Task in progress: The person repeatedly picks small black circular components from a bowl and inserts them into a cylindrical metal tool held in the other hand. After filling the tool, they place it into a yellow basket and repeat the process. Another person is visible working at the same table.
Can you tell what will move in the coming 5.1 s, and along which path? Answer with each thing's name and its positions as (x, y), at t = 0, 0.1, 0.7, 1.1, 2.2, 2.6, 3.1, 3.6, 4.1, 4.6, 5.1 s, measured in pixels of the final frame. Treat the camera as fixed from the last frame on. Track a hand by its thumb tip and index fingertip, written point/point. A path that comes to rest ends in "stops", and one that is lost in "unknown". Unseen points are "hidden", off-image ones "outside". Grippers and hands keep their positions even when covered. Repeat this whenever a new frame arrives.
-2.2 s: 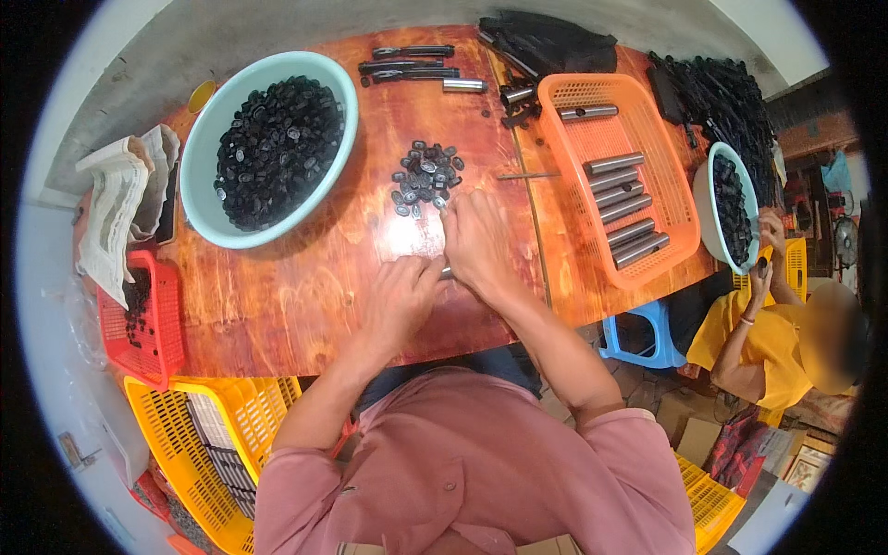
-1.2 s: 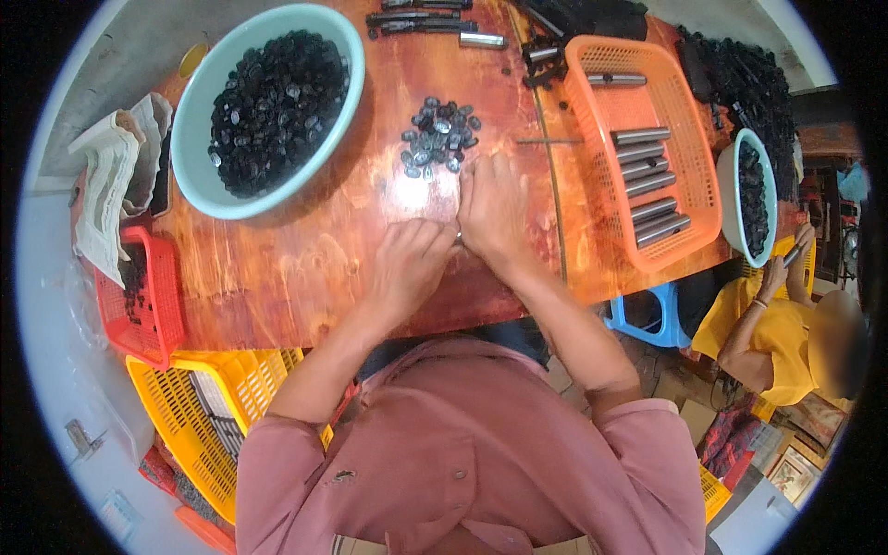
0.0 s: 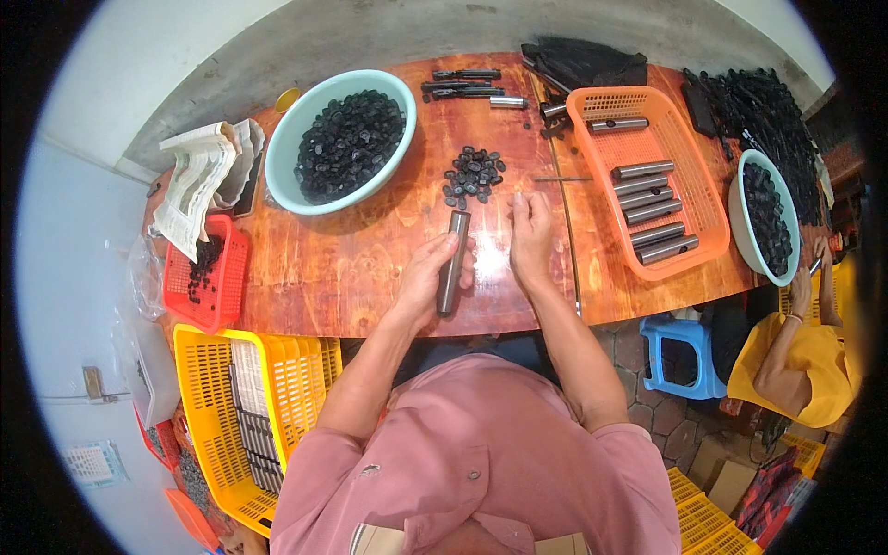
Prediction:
grey metal tube with side hole: (452, 264) (455, 263) (457, 260) (458, 261) (454, 259) (462, 257) (466, 255) (457, 261) (452, 264) (483, 266) (480, 267)
small black oval cap: hidden hidden hidden hidden hidden (461, 235) (466, 234) (454, 240) (473, 245) (492, 249) (494, 260)
left hand: (452, 232)/(471, 242) (452, 228)/(472, 239) (452, 225)/(474, 242) (450, 225)/(476, 238) (435, 223)/(470, 232) (448, 235)/(474, 232) (454, 238)/(467, 225) (438, 234)/(468, 233) (439, 232)/(469, 243) (481, 256)/(492, 236) (487, 271)/(483, 237)
right hand: (518, 197)/(514, 208) (519, 197)/(514, 208) (514, 196)/(512, 208) (513, 199)/(512, 208) (511, 197)/(509, 210) (512, 200)/(512, 211) (483, 238)/(482, 226) (496, 252)/(495, 243) (496, 279)/(496, 271) (515, 261)/(511, 252) (493, 258)/(495, 246)

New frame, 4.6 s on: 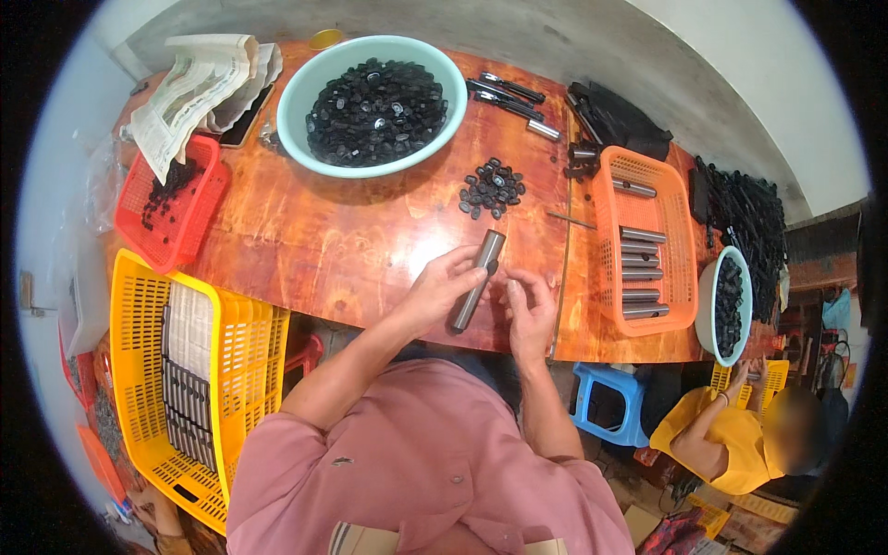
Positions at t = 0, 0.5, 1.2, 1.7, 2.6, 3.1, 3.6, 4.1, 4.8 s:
grey metal tube with side hole: (477, 280) (474, 281) (463, 283) (459, 284) (465, 294) (464, 308) (473, 303) (468, 272) (471, 272)
small black oval cap: (491, 266) (490, 277) (518, 264) (515, 261) (472, 274) (478, 282) (485, 289) hidden hidden
left hand: (481, 271)/(492, 253) (483, 286)/(484, 251) (460, 261)/(478, 259) (455, 264)/(473, 260) (461, 270)/(479, 269) (473, 278)/(487, 295) (481, 291)/(490, 295) (478, 284)/(484, 258) (479, 286)/(486, 265)
right hand: (507, 283)/(505, 273) (491, 275)/(494, 264) (524, 264)/(531, 254) (517, 267)/(524, 255) (478, 288)/(480, 269) (490, 268)/(480, 258) (504, 267)/(496, 250) (507, 265)/(503, 250) (505, 279)/(505, 266)

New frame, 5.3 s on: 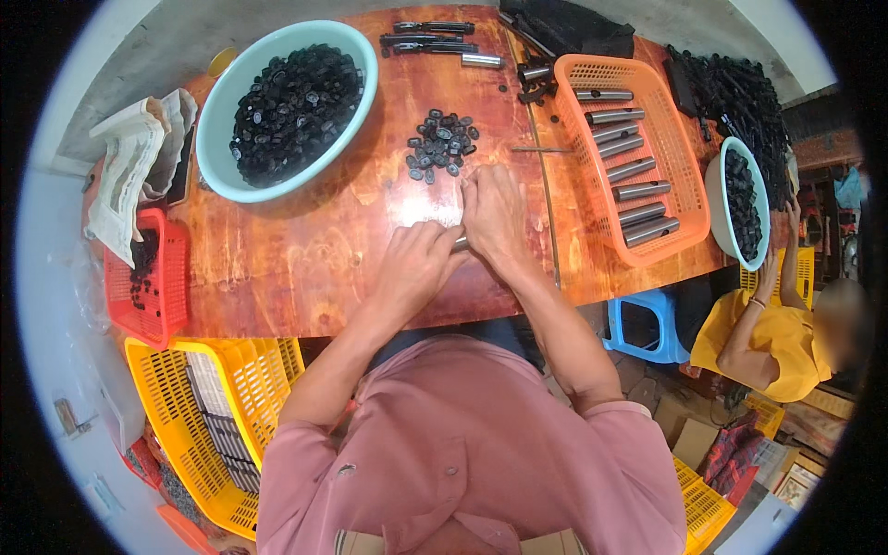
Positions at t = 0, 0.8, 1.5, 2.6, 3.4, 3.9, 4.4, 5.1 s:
grey metal tube with side hole: (452, 244) (448, 231) (208, 411) (206, 382) (206, 383) (205, 384) (207, 385) hidden
left hand: (461, 258)/(458, 235) (460, 242)/(454, 217) (212, 409)/(194, 388) (211, 381)/(208, 382) (219, 362)/(202, 375) (219, 366)/(201, 379) (217, 372)/(201, 383) (121, 375)/(105, 371)
right hand: (466, 182)/(475, 184) (510, 169)/(503, 185) (515, 141)/(522, 138) (518, 141)/(525, 153) (527, 130)/(534, 138) (520, 142)/(528, 150) (510, 153)/(524, 166) (451, 207)/(458, 201)

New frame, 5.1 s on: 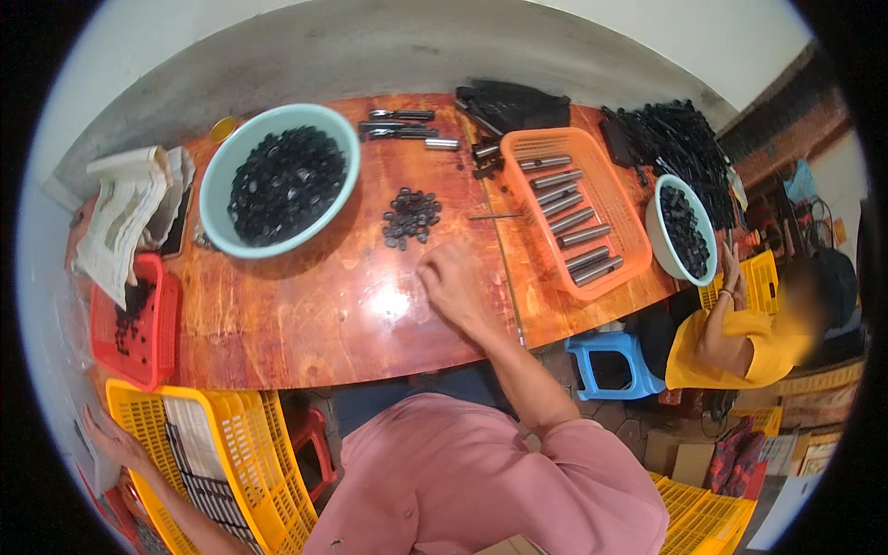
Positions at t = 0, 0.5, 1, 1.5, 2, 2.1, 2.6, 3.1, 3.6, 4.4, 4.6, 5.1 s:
grey metal tube with side hole: (572, 219) (572, 219) (568, 223) (600, 224) (431, 313) (416, 299) (399, 287) (393, 286) stops
thin metal pick: (495, 216) (495, 216) (495, 216) (495, 216) (495, 216) (495, 216) (495, 216) (488, 207) (440, 255) (433, 266) (433, 265) (429, 272)
left hand: (100, 411)/(83, 404) (211, 273)/(221, 248) (413, 298)/(417, 287) (402, 295)/(407, 285) (437, 314)/(442, 294) (432, 304)/(433, 285) (403, 275)/(409, 262) (394, 274)/(405, 261) (398, 274)/(413, 263) (393, 271)/(410, 267) stops
right hand: (421, 270)/(426, 264) (573, 205)/(567, 202) (578, 220)/(571, 215) (611, 242)/(619, 225) (467, 281)/(449, 249) (464, 266)/(460, 229) (457, 275)/(453, 261) (494, 214)/(488, 202) (445, 253)/(438, 248) (437, 261)/(427, 260) (439, 259)/(430, 260) (431, 269)/(422, 266)

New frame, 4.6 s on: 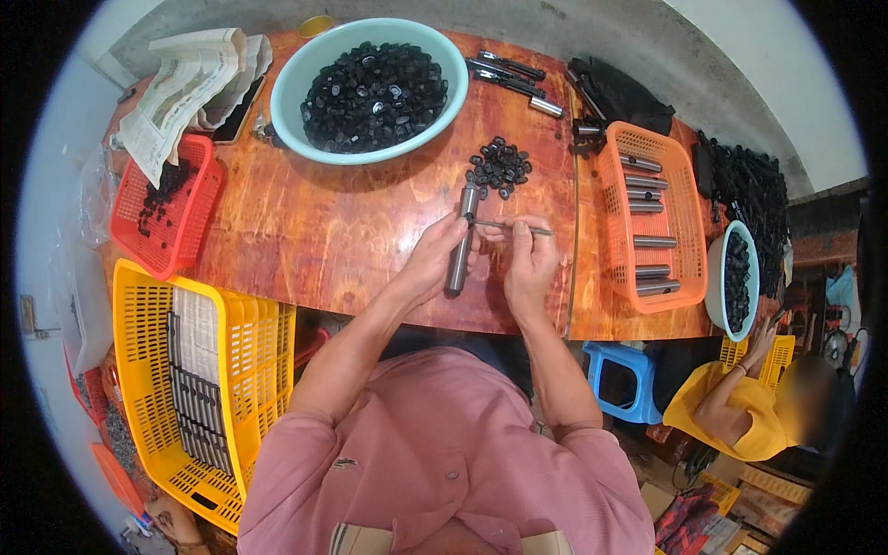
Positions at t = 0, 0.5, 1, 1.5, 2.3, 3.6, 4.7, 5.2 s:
thin metal pick: (512, 226) (509, 232) (515, 229) (510, 232) (567, 206) (579, 208) stops
small black oval cap: hidden hidden hidden hidden hidden (509, 221) (478, 222) (477, 225)
left hand: (463, 216)/(482, 219) (461, 217)/(480, 221) (462, 218)/(479, 218) (455, 216)/(473, 223) (447, 211)/(470, 205) (451, 216)/(470, 205) (466, 220)/(483, 202) (467, 223)/(484, 206)
right hand: (518, 222)/(507, 220) (510, 229)/(500, 224) (524, 224)/(509, 221) (519, 225)/(504, 225) (577, 208)/(576, 193) (527, 223)/(530, 209) (485, 235)/(491, 217) (486, 235)/(488, 220)

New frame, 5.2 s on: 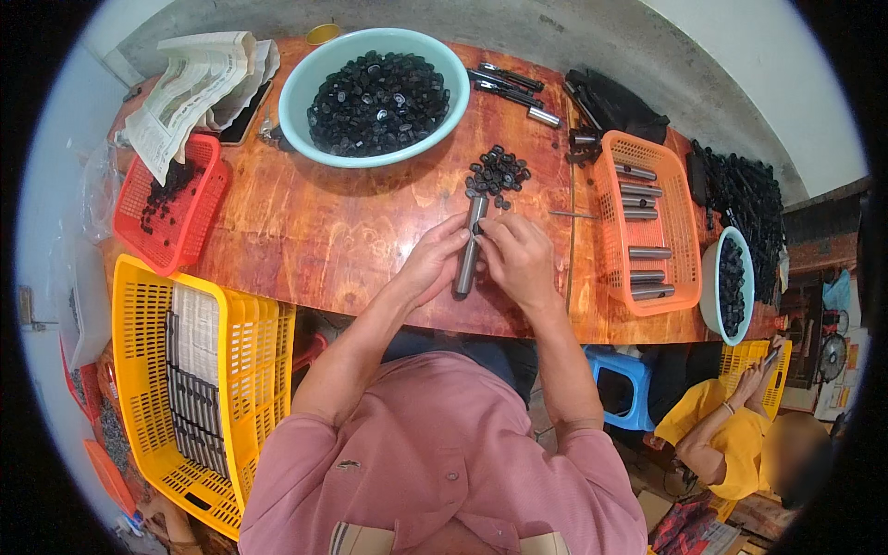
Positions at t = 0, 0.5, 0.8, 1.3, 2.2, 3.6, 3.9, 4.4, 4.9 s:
grey metal tube with side hole: (470, 247) (462, 266) (464, 276) (473, 268) (474, 268) (477, 263) (478, 264) (481, 269) (487, 261)
small black oval cap: (476, 229) (483, 236) (486, 240) (492, 246) (489, 256) hidden hidden hidden hidden
left hand: (466, 227)/(483, 212) (471, 235)/(484, 253) (478, 243)/(489, 258) (489, 248)/(495, 260) (487, 256)/(495, 263) (485, 277)/(491, 257) (484, 278)/(487, 258) (486, 285)/(487, 267) (504, 266)/(491, 256)
right hand: (485, 239)/(487, 224) (487, 229)/(486, 217) (489, 229)/(486, 221) (503, 229)/(504, 209) (506, 235)/(506, 214) (510, 235)/(506, 238) (499, 212)/(502, 217) (502, 220)/(508, 225) (553, 205)/(542, 220)

